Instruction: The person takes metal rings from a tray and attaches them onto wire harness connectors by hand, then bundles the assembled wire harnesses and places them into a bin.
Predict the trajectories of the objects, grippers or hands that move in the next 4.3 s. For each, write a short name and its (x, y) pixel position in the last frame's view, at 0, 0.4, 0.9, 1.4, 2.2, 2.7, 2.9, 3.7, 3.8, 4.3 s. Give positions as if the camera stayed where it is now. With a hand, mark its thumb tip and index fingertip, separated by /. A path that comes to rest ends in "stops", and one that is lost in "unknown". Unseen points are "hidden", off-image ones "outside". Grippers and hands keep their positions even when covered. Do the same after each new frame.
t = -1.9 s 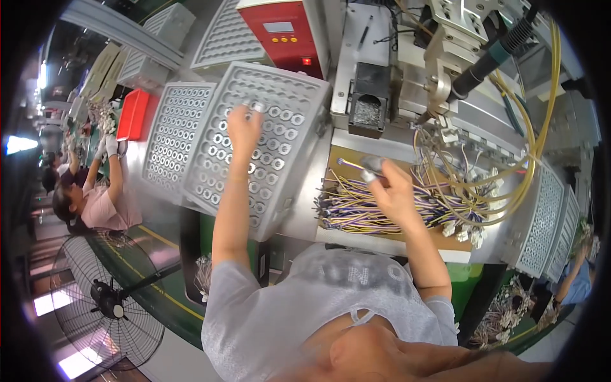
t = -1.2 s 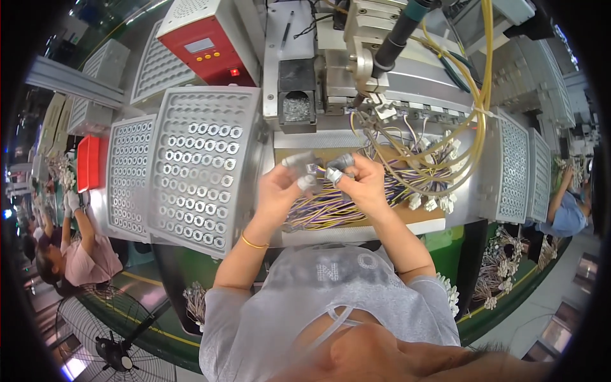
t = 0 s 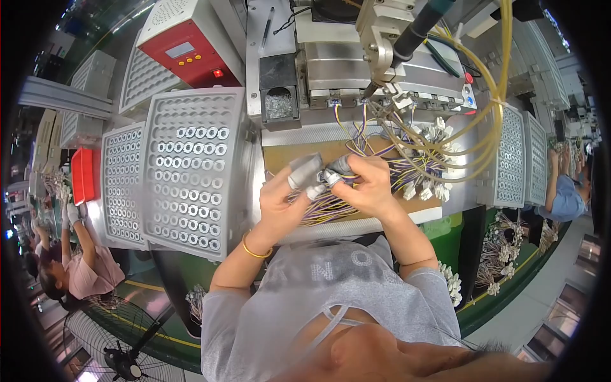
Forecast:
purple and yellow wire harness: (374, 172) (379, 156) (411, 154) (415, 151) (420, 150) hidden hidden hidden hidden hidden
metal ring: (322, 177) (334, 168) (429, 119) (434, 118) (432, 115) hidden hidden hidden hidden hidden
purple and yellow wire harness: hidden hidden hidden hidden hidden (350, 167) (345, 175) (371, 184) (372, 184) (370, 173)
metal ring: hidden hidden hidden hidden hidden hidden hidden (169, 135) (173, 134) (307, 173)
left hand: (317, 187)/(316, 162) (325, 170)/(332, 155) (301, 165)/(305, 151) (305, 172)/(309, 155) (319, 183)/(327, 176) (299, 179)/(304, 169) (303, 185)/(304, 162) (179, 135)/(168, 136) (177, 135)/(166, 138) (305, 183)/(301, 156)
right hand: (333, 178)/(341, 174) (340, 178)/(335, 168) (433, 123)/(431, 129) (441, 125)/(440, 130) (438, 122)/(432, 119) (385, 168)/(390, 153) (324, 178)/(323, 168) (340, 190)/(344, 189) (336, 187)/(339, 185) (332, 177)/(335, 175)

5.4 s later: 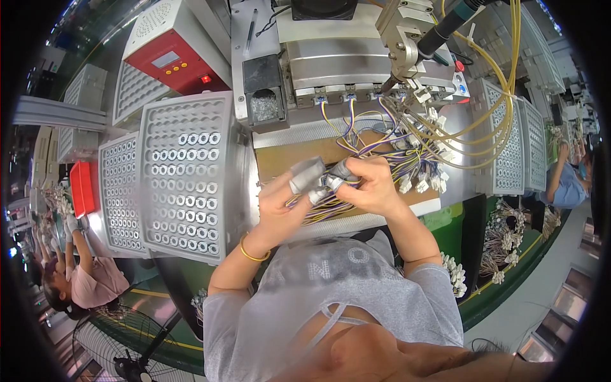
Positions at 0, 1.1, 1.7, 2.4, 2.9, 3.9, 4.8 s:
purple and yellow wire harness: (374, 167) (404, 160) (425, 144) (435, 145) hidden hidden hidden
metal ring: (323, 180) (388, 147) (441, 113) hidden hidden hidden hidden
purple and yellow wire harness: hidden hidden hidden hidden (331, 169) (345, 168) (347, 164)
metal ring: hidden hidden hidden hidden hidden (233, 158) (298, 176)
left hand: (317, 192)/(318, 166) (338, 170)/(341, 152) (290, 160)/(288, 142) (312, 172)/(319, 163) (276, 176)/(278, 162) (225, 163)/(223, 149) (296, 181)/(296, 163)
right hand: (339, 183)/(344, 180) (394, 156)/(391, 144) (441, 112)/(443, 124) (452, 125)/(447, 124) (300, 171)/(298, 163) (299, 169)/(296, 160) (312, 179)/(318, 176)

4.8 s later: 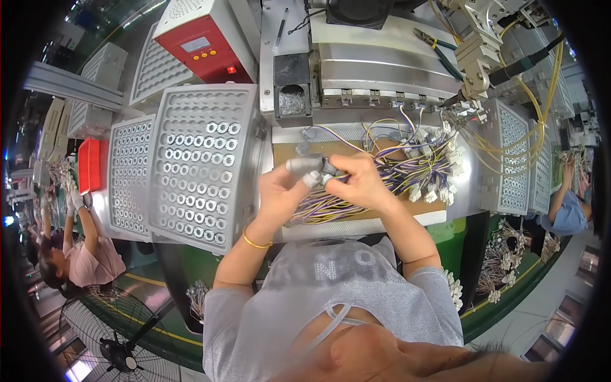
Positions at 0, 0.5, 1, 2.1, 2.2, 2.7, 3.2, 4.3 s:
purple and yellow wire harness: (368, 164) (372, 159) (367, 151) (349, 138) stops
metal ring: (320, 171) (345, 132) (352, 110) (346, 101) stops
purple and yellow wire harness: hidden hidden hidden (339, 165) (327, 163) (349, 162) (357, 163) (366, 161)
metal ring: hidden hidden hidden hidden hidden (201, 130) (299, 157) (328, 155)
left hand: (315, 177)/(316, 160) (320, 166)/(319, 146) (324, 182)/(332, 170) (266, 170)/(269, 158) (267, 167)/(271, 154) (208, 130)/(198, 126) (297, 169)/(293, 145) (321, 162)/(327, 147)
right hand: (330, 177)/(336, 174) (346, 138)/(340, 134) (361, 120)/(359, 123) (368, 146)/(369, 145) (334, 159)/(335, 152) (322, 159)/(321, 157) (320, 159)/(321, 158) (339, 159)/(332, 157)

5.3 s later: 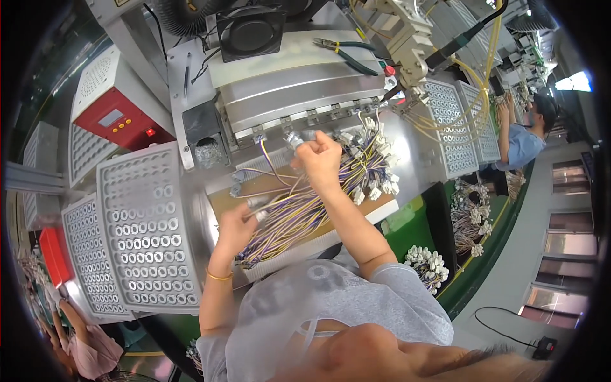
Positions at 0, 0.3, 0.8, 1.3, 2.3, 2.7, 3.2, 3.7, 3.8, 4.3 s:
purple and yellow wire harness: (315, 172) (297, 174) (297, 164) stops
purple and yellow wire harness: hidden hidden (297, 201) (313, 197) (323, 193) (315, 189) (332, 168) (325, 167) (318, 161) hidden
metal ring: hidden hidden hidden (151, 193) (275, 209) (275, 197) (319, 129) (319, 126) (319, 122) hidden
purple and yellow wire harness: hidden hidden hidden hidden hidden hidden hidden (291, 203) (279, 202) (283, 212)
left hand: (258, 215)/(260, 204) (246, 216)/(248, 205) (244, 213)/(237, 194) (165, 196)/(157, 187) (275, 222)/(266, 197) (268, 204)/(271, 187) (264, 207)/(265, 198) (244, 232)/(248, 222) (231, 229)/(232, 219) (216, 212)/(214, 196)
right hand: (300, 145)/(310, 149) (296, 133)/(297, 138) (277, 218)/(266, 205) (284, 203)/(276, 200) (290, 207)/(292, 203) (283, 201)/(274, 190) (327, 134)/(330, 142) (326, 130)/(323, 130) (326, 125)/(321, 128) (254, 219)/(252, 212)

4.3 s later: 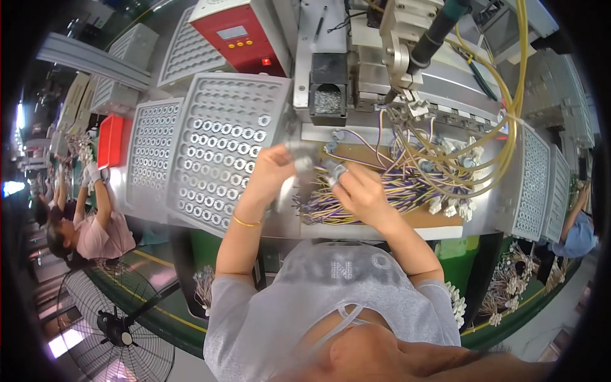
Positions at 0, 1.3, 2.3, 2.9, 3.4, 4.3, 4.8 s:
purple and yellow wire harness: (368, 186) (404, 181) (443, 179) (438, 165) hidden hidden hidden
metal ring: (264, 120) (354, 173) (455, 148) (452, 129) hidden hidden hidden
left hand: (304, 159)/(307, 144) (350, 186)/(352, 159) (390, 174)/(392, 152) (329, 162)/(336, 150) (330, 173)/(337, 164) (312, 163)/(315, 148) (319, 191)/(327, 181)
right hand: (339, 180)/(341, 172) (365, 177)/(365, 169) (444, 152)/(444, 151) (455, 127)/(450, 132) (360, 187)/(362, 183) (373, 189)/(361, 175) (347, 195)/(349, 187)

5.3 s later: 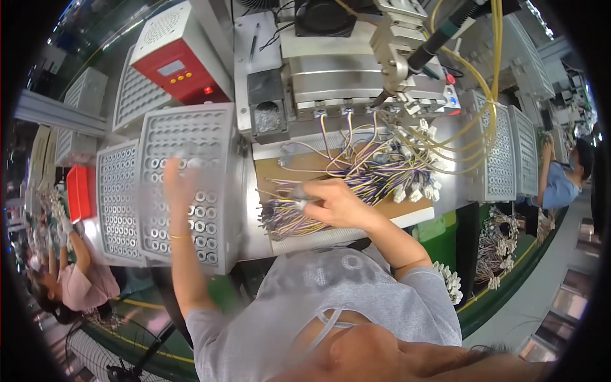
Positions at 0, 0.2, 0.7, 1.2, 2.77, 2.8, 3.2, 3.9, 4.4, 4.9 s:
purple and yellow wire harness: (334, 198) (361, 196) (361, 182) (366, 180) (371, 174) (373, 174) (413, 166) (408, 151) hidden hidden
metal ring: hidden (151, 165) (283, 179) (313, 181) (323, 177) (325, 175) (420, 133) (421, 116) hidden hidden
purple and yellow wire harness: hidden hidden hidden hidden hidden hidden hidden hidden (314, 176) (370, 181)
left hand: (193, 168)/(184, 159) (156, 165)/(143, 166) (279, 186)/(276, 164) (312, 194)/(308, 165) (317, 179)/(322, 166) (317, 176)/(323, 163) (348, 179)/(351, 161) (261, 170)/(262, 157) (261, 180)/(267, 172) (200, 171)/(188, 164)
right hand: (304, 207)/(302, 198) (327, 204)/(329, 193) (320, 182)/(320, 178) (328, 182)/(329, 179) (334, 186)/(334, 183) (336, 183)/(333, 179) (406, 141)/(407, 138) (423, 117)/(418, 116) (386, 173)/(384, 161) (343, 185)/(336, 177)

